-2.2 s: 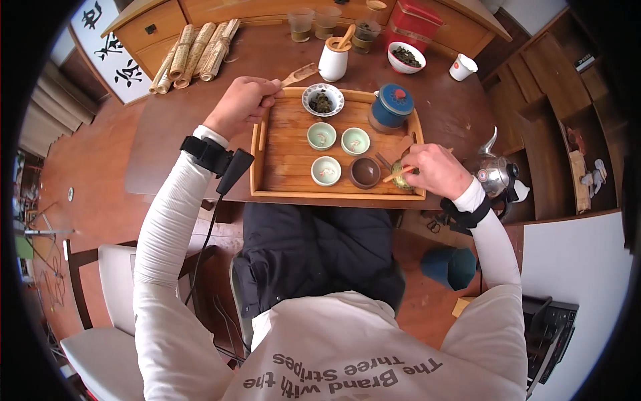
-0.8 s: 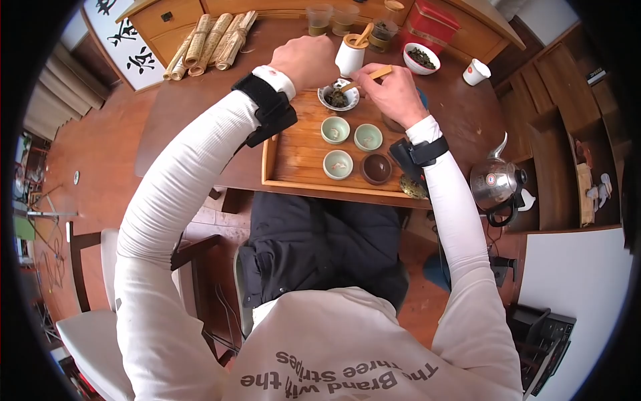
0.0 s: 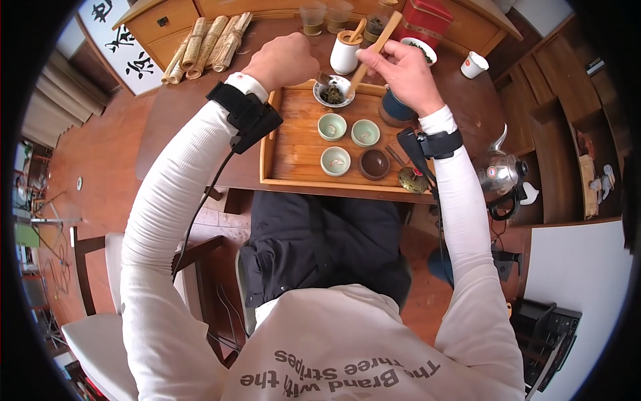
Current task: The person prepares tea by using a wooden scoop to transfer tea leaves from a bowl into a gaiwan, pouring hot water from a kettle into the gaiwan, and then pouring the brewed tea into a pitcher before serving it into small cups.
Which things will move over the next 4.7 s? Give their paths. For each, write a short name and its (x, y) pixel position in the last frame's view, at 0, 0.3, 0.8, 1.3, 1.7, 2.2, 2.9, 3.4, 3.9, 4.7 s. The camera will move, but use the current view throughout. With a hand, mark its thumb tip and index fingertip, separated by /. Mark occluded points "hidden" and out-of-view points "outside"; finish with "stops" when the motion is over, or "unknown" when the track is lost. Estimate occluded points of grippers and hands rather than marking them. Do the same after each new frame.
wooden tea scoop: (320, 77) (316, 77) (301, 65) (257, 82) (252, 102) (261, 61) outside (355, 11) (352, 16) (354, 31)
thin wooden tea stick: (374, 53) (367, 107) (418, 144) (417, 102) (323, 73) (344, 34) outside (360, 14) (358, 16) hidden
green gaiwan lid with red knob: (413, 179) (413, 179) (412, 179) (399, 121) (328, 88) (331, 90) (331, 90) (331, 90) (331, 90) (336, 91)
left hand: (309, 66)/(301, 61) (302, 71)/(292, 69) (290, 66)/(276, 69) (245, 100)/(254, 112) (240, 122)/(253, 131) (255, 81)/(265, 82) (310, 31)/(311, 28) (287, 85)/(289, 76) (312, 82)/(314, 69) (338, 91)/(337, 79)
right hand: (358, 55)/(357, 54) (356, 105)/(365, 114) (418, 161)/(426, 154) (412, 119)/(413, 108) (332, 82)/(338, 75) (330, 59)/(336, 59) (342, 3)/(351, 8) (345, 17)/(357, 17) (344, 24)/(357, 17) (510, 208)/(511, 208)

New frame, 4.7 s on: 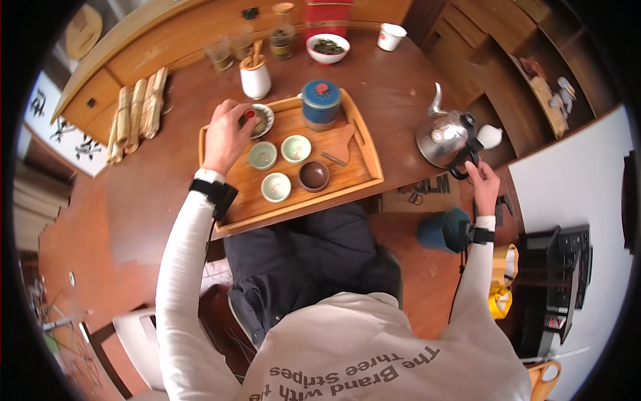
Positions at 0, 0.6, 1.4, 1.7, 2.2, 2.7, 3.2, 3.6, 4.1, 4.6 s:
green gaiwan lid with red knob: (254, 120) (254, 119) (225, 112) (211, 111) (196, 130) (208, 133) (216, 129) (218, 128) (222, 126) (241, 119)
steel gooseneck kettle: (446, 138) (452, 119) (246, 132) (230, 126) (215, 124) (235, 108) (259, 99) (278, 95) (372, 69) (439, 95)
left hand: (255, 120)/(250, 109) (253, 119)/(248, 111) (219, 113)/(213, 109) (206, 114)/(200, 110) (192, 129)/(188, 126) (205, 130)/(200, 127) (212, 127)/(208, 124) (214, 125)/(209, 123) (218, 122)/(212, 119) (240, 114)/(234, 108)
right hand: (471, 163)/(473, 162) (510, 126)/(499, 126) (261, 71)/(274, 57) (230, 71)/(252, 54) (202, 77)/(222, 57) (213, 65)/(233, 47) (228, 65)/(246, 50) (261, 45)/(270, 36) (462, 41)/(455, 51) (513, 92)/(501, 103)

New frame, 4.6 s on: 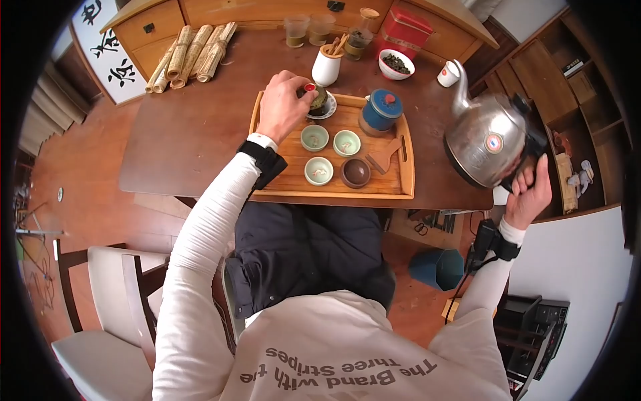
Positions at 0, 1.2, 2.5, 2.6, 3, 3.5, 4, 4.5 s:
green gaiwan lid with red knob: (314, 96) (316, 102) (304, 98) (302, 96) (347, 143) (353, 158) (308, 170) (307, 141)
patterned gaiwan bowl: (322, 106) (322, 106) (313, 100) (310, 99) (361, 144) (367, 166) (333, 179) (324, 141)
steel gooseneck kettle: (490, 140) (475, 171) stops
left hand: (313, 92)/(307, 84) (265, 125)/(262, 112) (280, 168)/(275, 171) stops
right hand: (545, 157)/(533, 163) (518, 199)/(517, 196) (301, 114)/(315, 91) (301, 111)/(315, 89) (361, 160)/(357, 132) (378, 175)/(359, 165) (329, 178)/(324, 176) (326, 140)/(303, 125)

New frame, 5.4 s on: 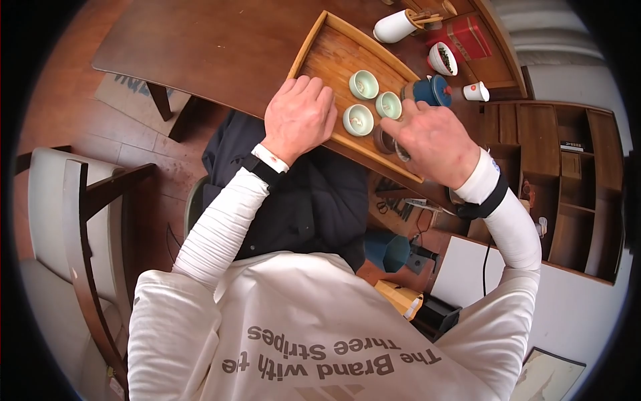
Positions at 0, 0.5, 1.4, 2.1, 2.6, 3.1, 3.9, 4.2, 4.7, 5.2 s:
green gaiwan lid with red knob: (400, 146) (390, 88) (433, 89) (381, 46) (391, 56) (391, 56) (390, 55) (381, 31) (344, 72) (340, 72)
patterned gaiwan bowl: (403, 149) (394, 94) (426, 93) (372, 48) (377, 55) stops
steel gooseneck kettle: (467, 186) (467, 186) (467, 186) (467, 186) (467, 186) (467, 186) (501, 152) (484, 107) (468, 93) (467, 70)
left hand: (328, 101)/(324, 103) (330, 102)/(321, 105) (331, 100)/(326, 102) (334, 101)/(329, 105) (331, 102)/(325, 104) (336, 101)/(328, 104) (393, 51)/(386, 42) (375, 32)/(367, 22) (336, 82)/(335, 69) (334, 83)/(336, 70)
right hand: (410, 137)/(400, 127) (400, 94)/(385, 67) (434, 106)/(440, 75) (362, 59)/(388, 46) (456, 109)/(462, 104) (483, 217)/(478, 212) (540, 180)/(528, 177) (532, 118)/(519, 113) (491, 68)/(484, 59) (486, 36)/(478, 33)

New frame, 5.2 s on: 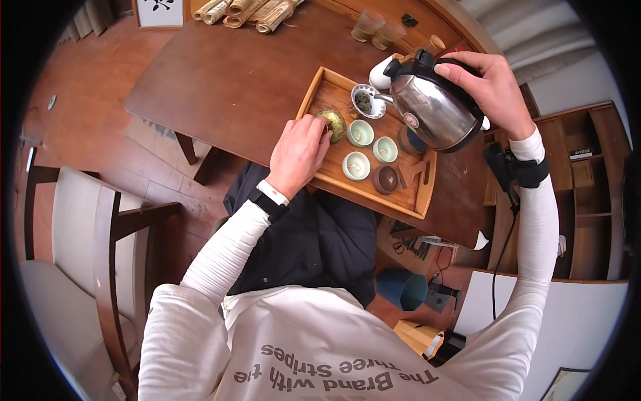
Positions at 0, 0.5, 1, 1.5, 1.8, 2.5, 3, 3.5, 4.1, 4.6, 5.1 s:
green gaiwan lid with red knob: (330, 125) (330, 125) (332, 126) (339, 122) (380, 95) (382, 103) (376, 101) (377, 99) (370, 99) stops
steel gooseneck kettle: (435, 105) (432, 101) (434, 106) (458, 117) (490, 166) (476, 220) stops
left hand: (327, 135)/(327, 124) (329, 135)/(323, 130) (328, 136)/(327, 124) (335, 127)/(331, 117) (377, 93)/(371, 86) (379, 105)/(375, 94) (376, 117)/(378, 84) (335, 125)/(334, 110) (328, 142)/(323, 139) stops
right hand: (442, 69)/(442, 67) (441, 62)/(439, 61) (447, 71)/(444, 68) (492, 100)/(486, 92) (533, 184)/(521, 189) (496, 243)/(485, 244) (493, 248)/(482, 242) (464, 199)/(465, 197) (366, 115)/(373, 88) (372, 119)/(378, 97) (363, 114)/(376, 93)

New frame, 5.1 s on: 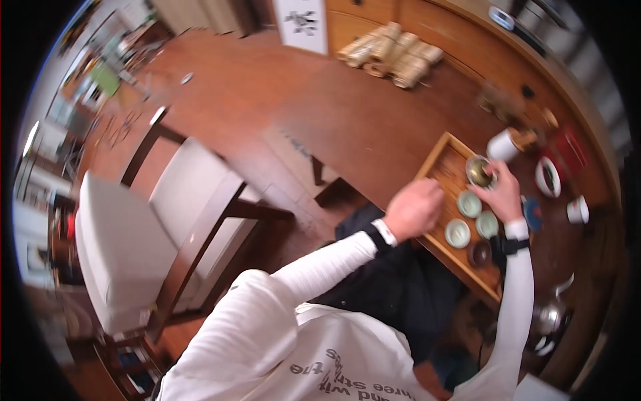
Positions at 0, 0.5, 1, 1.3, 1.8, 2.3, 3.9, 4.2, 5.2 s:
green gaiwan lid with red knob: (482, 171) (582, 220) (546, 274) (563, 262) (532, 213) hidden hidden hidden hidden
patterned gaiwan bowl: (480, 173) (559, 207) (534, 266) (553, 254) (526, 210) hidden hidden hidden hidden
blue pitcher lid: (532, 213) (532, 213) (535, 216) (538, 214) (461, 169) (448, 183) stops
left hand: (438, 207)/(435, 203) (447, 205)/(449, 200) (539, 218)/(543, 203) (542, 213)/(541, 201) (466, 172)/(462, 164) (446, 183)/(444, 177) stops
right hand: (475, 187)/(489, 168) (565, 235)/(587, 231) (534, 281)/(552, 277) (551, 269)/(568, 265) (540, 227)/(541, 207) (535, 226)/(532, 208) (536, 220)/(531, 204) stops

